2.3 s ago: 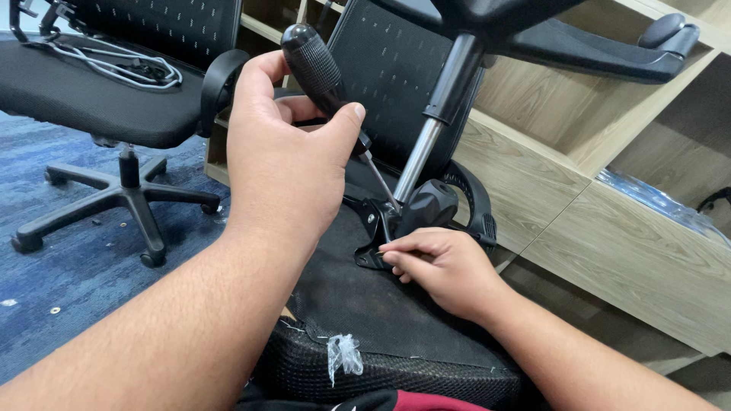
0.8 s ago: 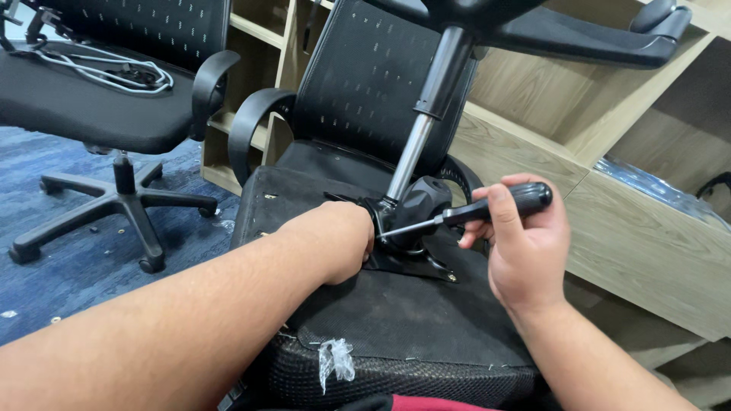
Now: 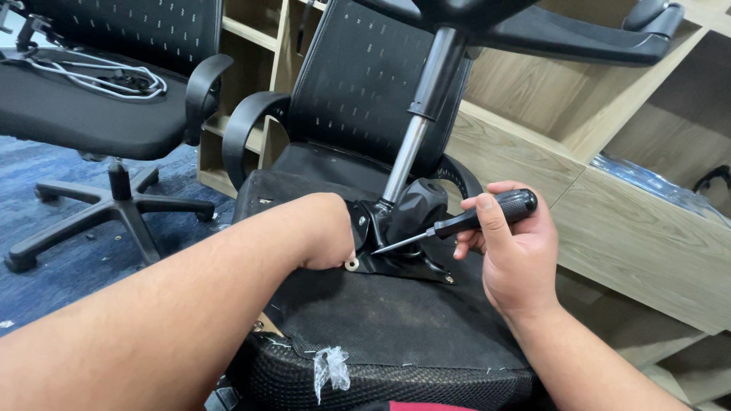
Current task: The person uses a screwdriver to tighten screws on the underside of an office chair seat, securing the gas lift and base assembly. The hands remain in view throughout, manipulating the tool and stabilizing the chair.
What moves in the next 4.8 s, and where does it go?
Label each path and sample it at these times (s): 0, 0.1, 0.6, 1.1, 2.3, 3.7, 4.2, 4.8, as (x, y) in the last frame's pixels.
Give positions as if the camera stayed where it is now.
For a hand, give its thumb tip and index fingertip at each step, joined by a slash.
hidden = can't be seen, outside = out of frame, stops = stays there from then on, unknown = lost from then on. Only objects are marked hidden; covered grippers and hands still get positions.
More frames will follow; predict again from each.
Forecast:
black-handled screwdriver: (459, 224) (458, 223) (458, 223) (453, 227) (438, 203) (411, 182) (409, 178) (416, 185)
left hand: (332, 264)/(329, 260) (318, 256)/(323, 254) (350, 266)/(358, 257) (343, 255)/(339, 257) (360, 282)/(363, 260) (370, 267)/(373, 265) (366, 263)/(372, 265) (382, 260)/(378, 266)
right hand: (488, 202)/(492, 188) (487, 201)/(492, 188) (490, 201)/(496, 187) (491, 199)/(488, 195) (458, 165)/(473, 141) (438, 144)/(425, 116) (439, 143)/(434, 105) (435, 145)/(437, 116)

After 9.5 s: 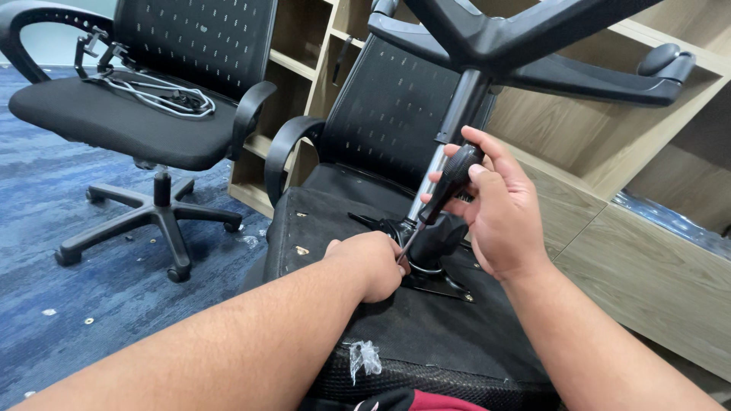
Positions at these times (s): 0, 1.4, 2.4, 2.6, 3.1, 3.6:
right hand: (465, 165)/(462, 131) (466, 165)/(479, 144) (469, 168)/(470, 134) (471, 171)/(479, 131) (468, 173)/(478, 130) (454, 173)/(465, 134)

